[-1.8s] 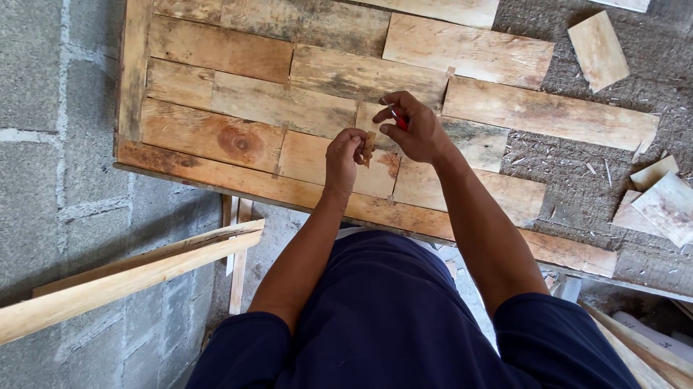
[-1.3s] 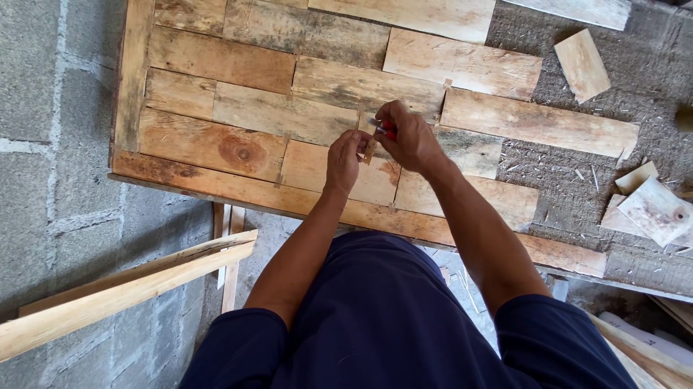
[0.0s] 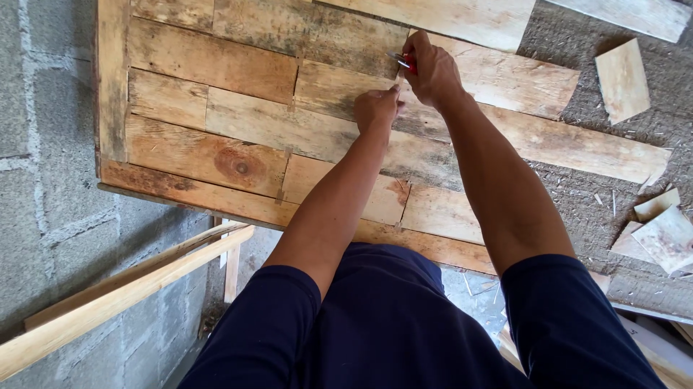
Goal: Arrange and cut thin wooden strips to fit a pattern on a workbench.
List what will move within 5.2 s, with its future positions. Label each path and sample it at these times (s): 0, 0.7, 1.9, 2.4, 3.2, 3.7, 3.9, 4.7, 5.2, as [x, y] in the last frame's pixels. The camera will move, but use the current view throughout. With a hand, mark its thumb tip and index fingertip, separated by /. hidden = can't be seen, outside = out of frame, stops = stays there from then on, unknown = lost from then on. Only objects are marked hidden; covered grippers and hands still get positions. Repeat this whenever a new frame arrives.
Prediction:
red utility knife: [407, 63] [399, 63] [422, 46] [420, 54] [416, 55] [421, 53] [418, 69] [430, 81] [447, 85]
small thin tan strip: [398, 81] [395, 84] [396, 77] [395, 77] [395, 84] [392, 93] stops
left hand: [397, 85]/[400, 97] [393, 87]/[396, 96] [394, 83]/[396, 104] [391, 84]/[395, 104] [379, 82]/[394, 101] [390, 91]/[394, 94] [391, 93]/[393, 93] [392, 91]/[394, 90] [386, 89]/[389, 91]
right hand: [406, 71]/[411, 50] [403, 71]/[408, 53] [399, 68]/[424, 44] [397, 67]/[421, 51] [400, 76]/[420, 50] [419, 61]/[428, 46] [418, 75]/[421, 60] [413, 85]/[413, 75] [424, 83]/[423, 75]

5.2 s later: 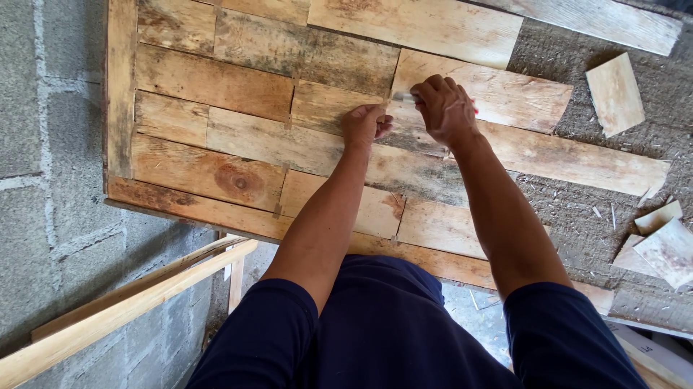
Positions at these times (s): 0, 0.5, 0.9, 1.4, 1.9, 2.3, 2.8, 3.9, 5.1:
red utility knife: [439, 104] [394, 82] [395, 114] [367, 202] [347, 224] [255, 212] [171, 150] [180, 134] [190, 121]
small thin tan strip: [384, 110] [336, 133] [325, 175] [353, 215] [339, 229] [247, 212] [178, 164] [187, 156] [185, 152]
left hand: [381, 107]/[384, 109] [315, 128]/[337, 129] [322, 172]/[325, 171] [354, 214]/[358, 214] [341, 221]/[344, 220] [259, 207]/[244, 189] [190, 160]/[195, 168] [192, 153]/[195, 165] [186, 152]/[188, 164]
right hand: [416, 102]/[416, 94] [376, 98]/[402, 82] [382, 116]/[392, 113] [356, 221]/[357, 208] [342, 237]/[342, 225] [246, 223]/[247, 212] [165, 166]/[164, 153] [180, 147]/[177, 132] [177, 134]/[191, 121]

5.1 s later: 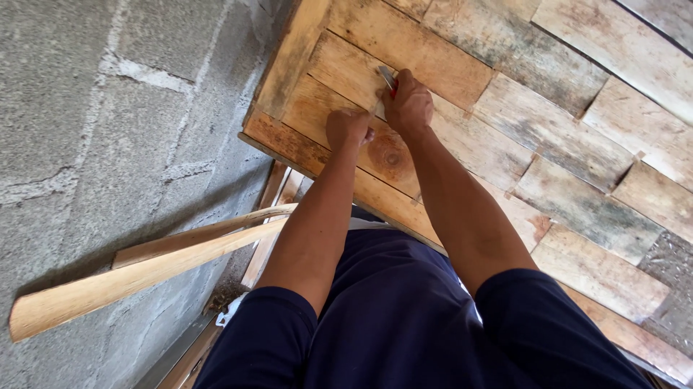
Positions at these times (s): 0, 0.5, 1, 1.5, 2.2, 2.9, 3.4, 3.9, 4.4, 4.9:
red utility knife: [391, 83] [388, 96] [390, 117] [401, 121] [411, 140] [418, 138] stops
small thin tan strip: [372, 111] [370, 112] [366, 114] [364, 115] [360, 110] [392, 96] [390, 78] [392, 68] stops
left hand: [370, 112]/[365, 124] [367, 114]/[367, 125] [365, 114]/[366, 119] [366, 114]/[366, 119] [348, 102]/[352, 109] [373, 79]/[391, 100] [372, 82]/[373, 76] [394, 103]/[387, 76] [388, 105]/[387, 80] [388, 104]/[384, 85]
right hand: [378, 91]/[400, 84] [389, 110]/[397, 91] [392, 124]/[390, 110] [391, 122]/[387, 112] [403, 144]/[401, 132] [404, 98]/[406, 95] [416, 72]/[413, 72] [406, 58]/[401, 56] [399, 57]/[399, 55] [403, 61]/[396, 59]

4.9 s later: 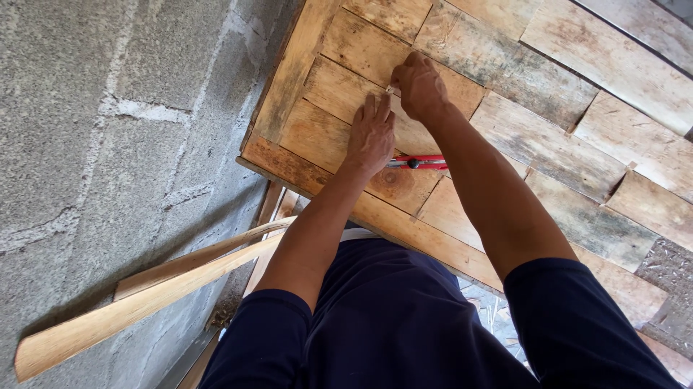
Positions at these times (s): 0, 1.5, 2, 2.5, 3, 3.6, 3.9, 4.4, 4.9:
red utility knife: [417, 163] [417, 163] [417, 163] [424, 187] [518, 265] [561, 282] [568, 283] [554, 280] [547, 277]
wide pale yellow wooden strip: [612, 65] [612, 65] [612, 65] [612, 65] [612, 65] [612, 65] [612, 65] [612, 65] [607, 92]
left hand: [388, 130]/[385, 112] [388, 138]/[384, 110] [384, 126]/[389, 113] [391, 119]/[400, 92] [401, 125]/[397, 97] [447, 180]/[426, 154] [533, 211]/[529, 177] [603, 131]/[616, 96] [633, 100]/[650, 60]
right hand: [403, 88]/[395, 86] [385, 90]/[415, 71] [414, 155]/[420, 125] [438, 194]/[437, 182] [522, 276]/[531, 267] [577, 296]/[581, 287] [577, 298]/[590, 283] [571, 293]/[594, 278] [567, 284]/[588, 272]

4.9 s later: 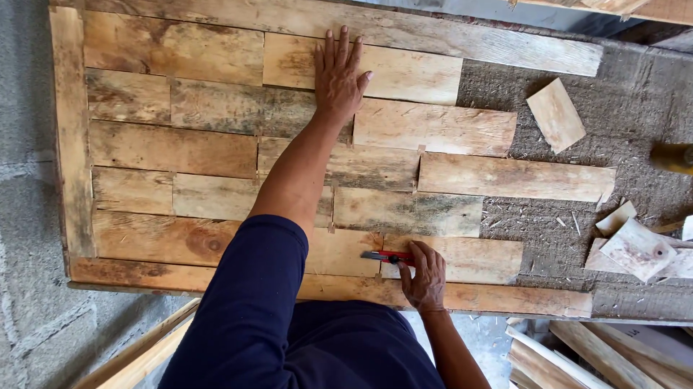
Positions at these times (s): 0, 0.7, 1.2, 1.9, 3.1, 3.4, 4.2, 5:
wide pale yellow wooden strip: [363, 69] [360, 72] [357, 73] [354, 75] stops
left hand: [371, 72]/[358, 35] [368, 74]/[356, 39] [364, 74]/[342, 40] [304, 85]/[280, 62] [299, 108]/[283, 84] [300, 108]/[283, 85] [294, 109]/[278, 86] [295, 108]/[278, 87]
right hand: [400, 262]/[411, 242] [397, 258]/[409, 239] [396, 258]/[409, 239] [445, 143]/[446, 132] [431, 125]/[441, 99] [431, 125]/[442, 101] [443, 95]/[447, 93] [443, 97]/[448, 94]

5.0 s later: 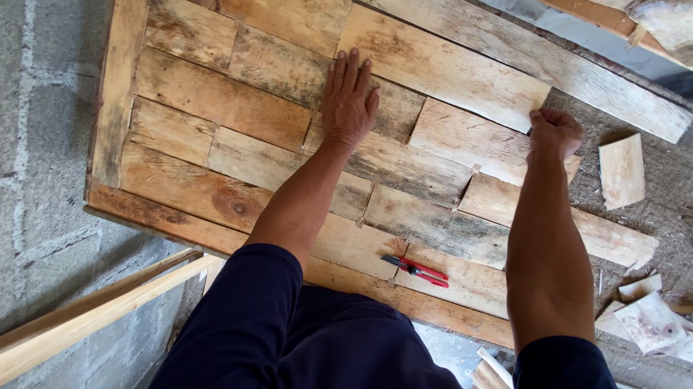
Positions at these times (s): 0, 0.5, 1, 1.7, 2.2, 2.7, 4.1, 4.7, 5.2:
wide pale yellow wooden strip: [444, 68] [443, 68] [444, 70] [445, 69] [441, 68] [439, 65] [471, 78] stops
left hand: [378, 87]/[366, 57] [378, 86]/[369, 56] [380, 87]/[370, 57] [378, 87]/[369, 56] [381, 87]/[369, 56] [379, 84]/[367, 50] [389, 67]/[363, 36] [341, 276]/[327, 251] [324, 294]/[316, 265]
right hand: [534, 113]/[541, 112] [533, 114]/[539, 115] [533, 117]/[539, 117] [512, 105]/[541, 93] [488, 88]/[537, 72] [487, 86]/[536, 71] [443, 316]/[471, 305] [413, 331]/[430, 320] [406, 277]/[425, 260]

